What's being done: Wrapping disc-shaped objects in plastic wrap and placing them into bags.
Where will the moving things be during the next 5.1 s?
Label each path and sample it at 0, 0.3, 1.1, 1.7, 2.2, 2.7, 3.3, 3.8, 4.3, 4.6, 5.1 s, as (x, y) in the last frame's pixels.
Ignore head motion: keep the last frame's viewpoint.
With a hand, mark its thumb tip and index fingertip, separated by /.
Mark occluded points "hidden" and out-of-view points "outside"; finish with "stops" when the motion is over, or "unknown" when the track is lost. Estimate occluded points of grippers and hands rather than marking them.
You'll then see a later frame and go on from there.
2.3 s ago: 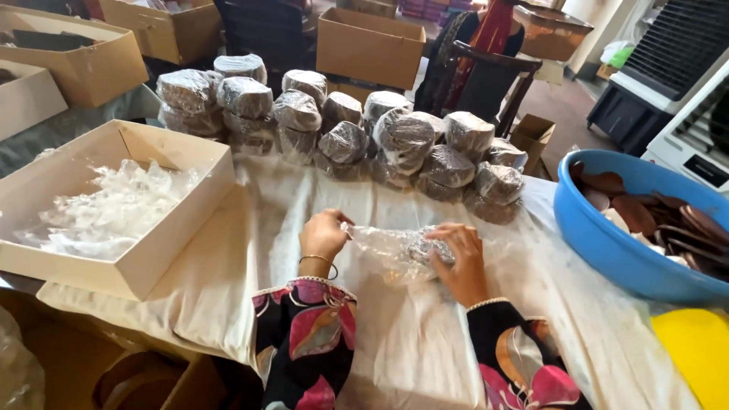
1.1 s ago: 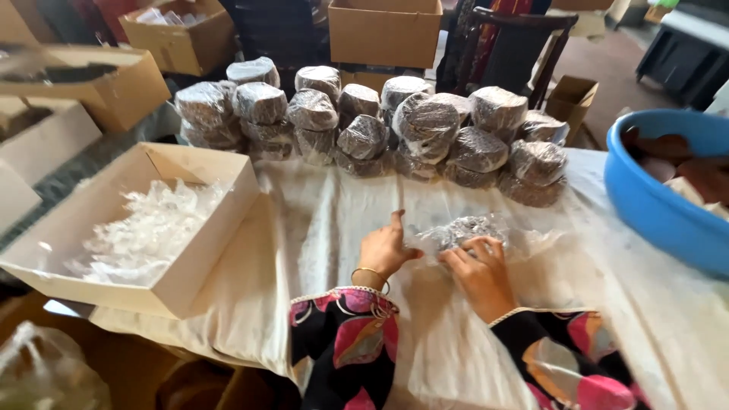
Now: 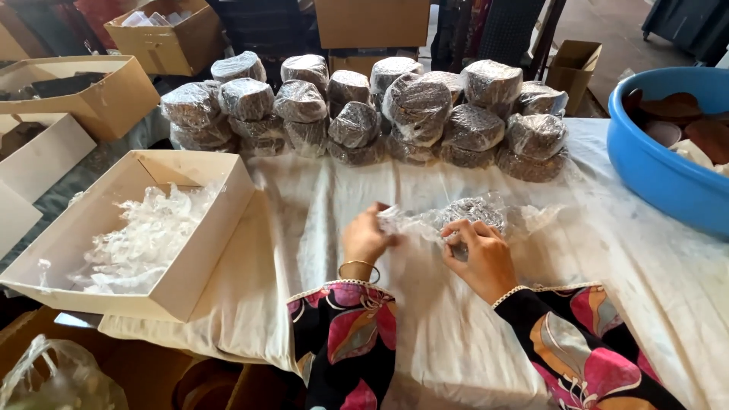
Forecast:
stack of brown discs in clear plastic wrap: (469, 221) (472, 221) (454, 232) (466, 234) (474, 231) (477, 234) (480, 240) (490, 232) (486, 237) (487, 241) (494, 242)
left hand: (387, 228)/(383, 208) (430, 219)/(419, 208) (433, 215)/(440, 205) (454, 235)/(446, 195) (457, 234)/(454, 226) (468, 242)/(465, 229) (476, 246)/(481, 210) (477, 243)/(480, 221) (485, 248)/(477, 238) (486, 252)/(481, 232) (500, 250)/(486, 240)
right hand: (447, 246)/(449, 234) (447, 247)/(451, 234) (427, 274)/(439, 224) (459, 242)/(459, 232) (480, 230)/(473, 223) (486, 237)/(482, 224) (486, 242)/(477, 219) (506, 269)/(507, 236) (517, 243)/(514, 237) (516, 243)/(514, 237) (514, 248)/(519, 233)

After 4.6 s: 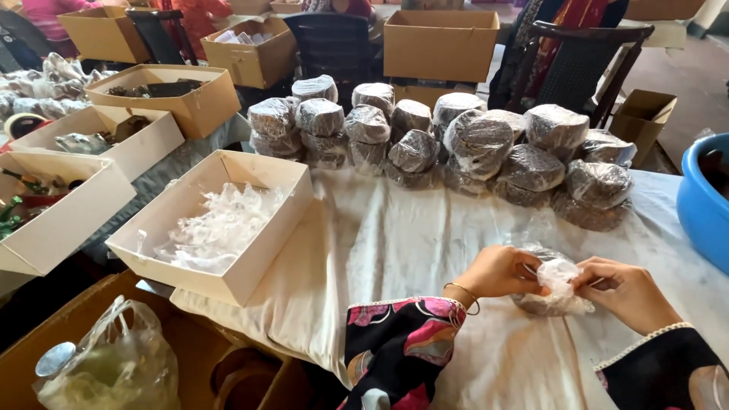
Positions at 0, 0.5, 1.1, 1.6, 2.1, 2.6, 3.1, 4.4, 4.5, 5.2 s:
left hand: (545, 293)/(540, 271) (562, 293)/(546, 281) (562, 281)/(550, 273) (546, 234)/(543, 239) (566, 258)/(558, 229) (565, 287)/(576, 267) (570, 275)/(564, 249) (554, 283)/(552, 275) (554, 283)/(552, 272) (552, 271)/(545, 256)
right hand: (578, 290)/(576, 283) (574, 294)/(581, 280) (560, 299)/(575, 278) (564, 302)/(569, 288) (562, 300)/(567, 285) (558, 297)/(562, 289) (563, 296)/(568, 277) (562, 292)/(563, 287) (560, 293)/(560, 286) (557, 287)/(563, 290)

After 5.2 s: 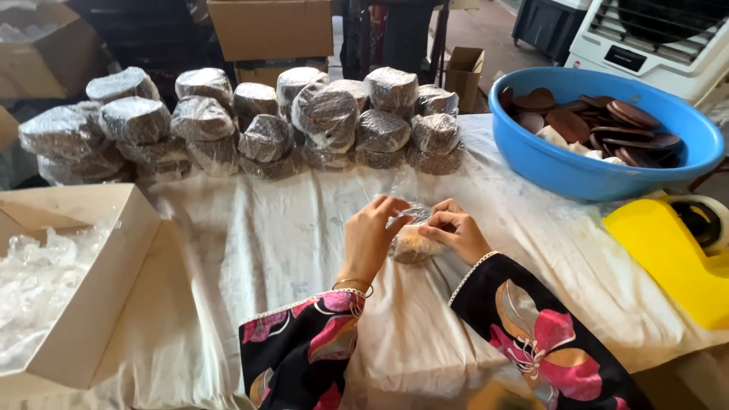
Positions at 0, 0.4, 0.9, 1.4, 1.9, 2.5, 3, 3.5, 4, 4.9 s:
stack of brown discs in clear plastic wrap: (411, 236) (414, 232) (406, 220) (409, 219) (411, 219) (413, 217) (412, 217) (413, 217) (413, 222) (403, 230)
left hand: (412, 219)/(405, 207) (420, 231)/(421, 233) (427, 231)/(418, 238) (428, 227)/(409, 237) (428, 228)/(408, 237) (430, 228)/(410, 238) (428, 228)/(409, 237) (426, 224)/(409, 235) (423, 224)/(409, 236) (416, 224)/(412, 231)
right hand: (423, 230)/(428, 231) (427, 231)/(442, 211) (613, 220)/(616, 209) outside (728, 259)/(727, 264) outside outside outside outside outside

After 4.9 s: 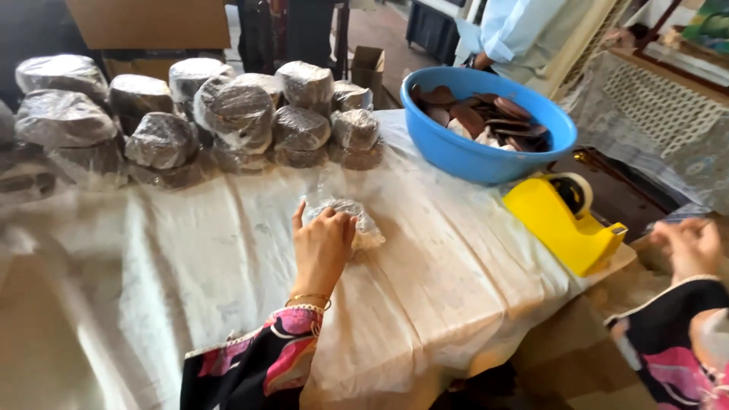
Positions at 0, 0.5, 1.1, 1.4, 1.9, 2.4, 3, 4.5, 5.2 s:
stack of brown discs in clear plastic wrap: (341, 224) (354, 233) (347, 232) (350, 231) (353, 230) (353, 228) (350, 229) (343, 231) (345, 233)
left hand: (353, 217)/(349, 224) (335, 211)/(318, 179) (350, 221)/(349, 220) (347, 221)/(343, 226) (340, 215)/(337, 218) (345, 217)/(346, 210) (347, 220)/(338, 200) (341, 227)/(330, 206) (339, 228)/(330, 208)
right hand: (657, 228)/(677, 226) (359, 210)/(360, 193) (356, 211)/(364, 196) (353, 213)/(361, 197) (354, 209)/(348, 206) (367, 190)/(366, 194) (357, 219)/(362, 212) (352, 223)/(349, 205) (349, 223)/(351, 204)

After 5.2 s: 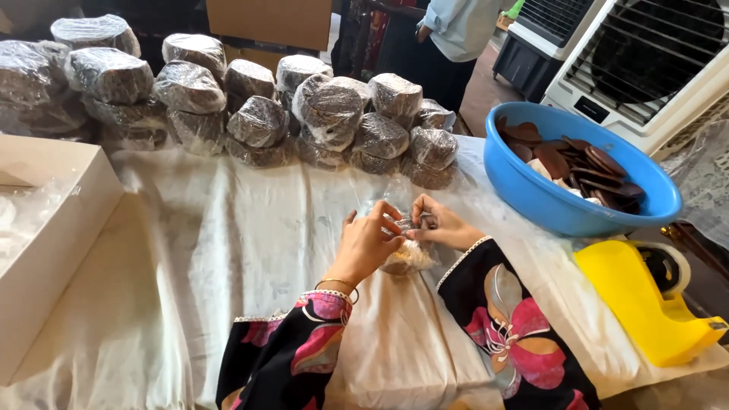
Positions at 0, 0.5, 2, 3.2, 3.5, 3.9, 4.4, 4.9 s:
stack of brown discs in clear plastic wrap: (403, 245) (406, 246) (408, 238) (403, 241) (400, 233) (398, 227) stops
left hand: (400, 238)/(395, 217) (401, 238)/(396, 219) (398, 205)/(387, 198) (401, 218)/(382, 199) (400, 210)/(370, 181) (393, 206)/(356, 155) (392, 198)/(359, 157) (375, 213)/(378, 199)
right hand: (409, 236)/(415, 218) (410, 233)/(418, 213) (439, 190)/(434, 195) (415, 215)/(413, 206) (409, 210)/(406, 191) (404, 211)/(404, 208) (405, 213)/(405, 205) (407, 207)/(418, 199)

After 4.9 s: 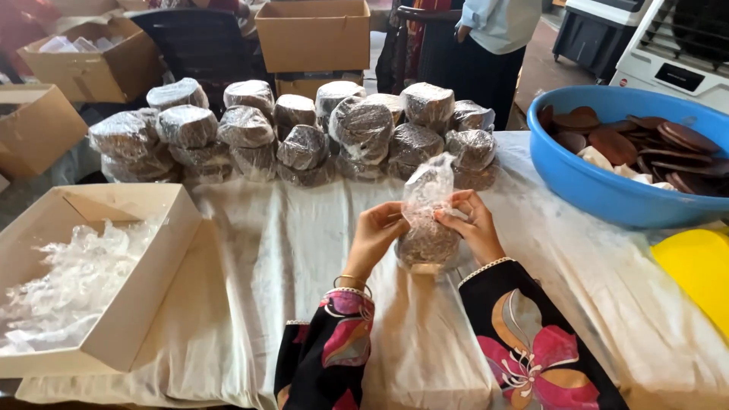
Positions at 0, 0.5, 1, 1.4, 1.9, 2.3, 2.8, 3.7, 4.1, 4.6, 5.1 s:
left hand: (407, 222)/(410, 208) (417, 215)/(406, 206) (410, 215)/(403, 198) (423, 225)/(425, 205) (417, 214)/(419, 197) (410, 221)/(413, 183) (420, 225)/(421, 199) (416, 217)/(416, 207) (420, 224)/(424, 215) (419, 219)/(421, 213) (415, 218)/(416, 208)
right hand: (440, 214)/(450, 205) (436, 218)/(437, 211) (430, 226)/(432, 217) (441, 217)/(442, 209) (429, 228)/(432, 217) (435, 224)/(439, 218) (438, 228)/(435, 218) (437, 218)/(438, 210) (446, 216)/(448, 207) (446, 216)/(446, 192) (436, 223)/(434, 214)

